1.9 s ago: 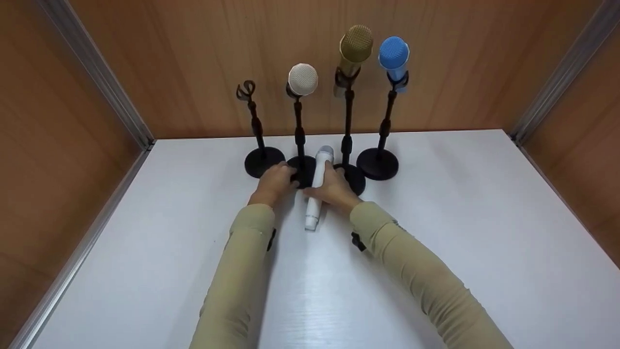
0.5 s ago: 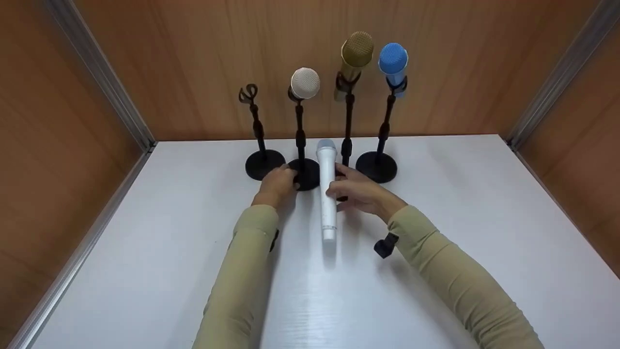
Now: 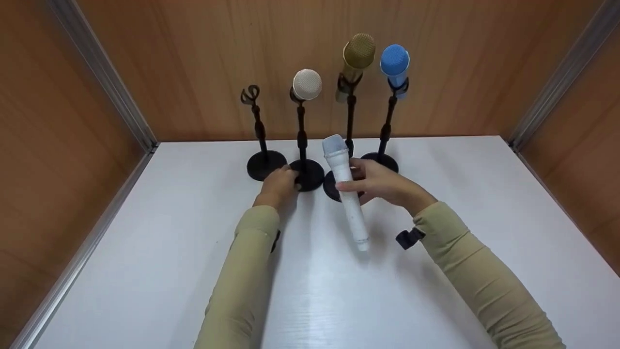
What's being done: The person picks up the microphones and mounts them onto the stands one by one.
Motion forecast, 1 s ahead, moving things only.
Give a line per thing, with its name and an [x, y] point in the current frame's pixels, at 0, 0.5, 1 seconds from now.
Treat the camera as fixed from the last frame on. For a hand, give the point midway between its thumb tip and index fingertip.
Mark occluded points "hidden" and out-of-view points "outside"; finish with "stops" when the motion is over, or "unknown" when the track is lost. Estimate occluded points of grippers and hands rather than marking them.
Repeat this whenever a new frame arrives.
white microphone with pale blue head: [347, 192] [367, 187] hidden
right hand: [334, 175] [350, 184] unknown

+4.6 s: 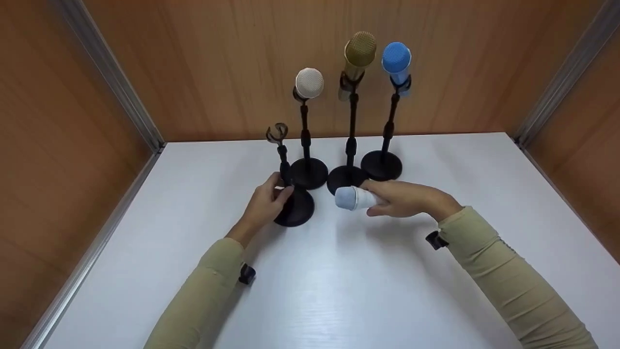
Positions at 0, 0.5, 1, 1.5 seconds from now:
white microphone with pale blue head: [369, 199] [376, 202] [385, 194] hidden
short black microphone stand with clip: [286, 176] [317, 189] [337, 190] hidden
left hand: [288, 185] [317, 198] [337, 199] unknown
right hand: [359, 206] [367, 210] [376, 202] unknown

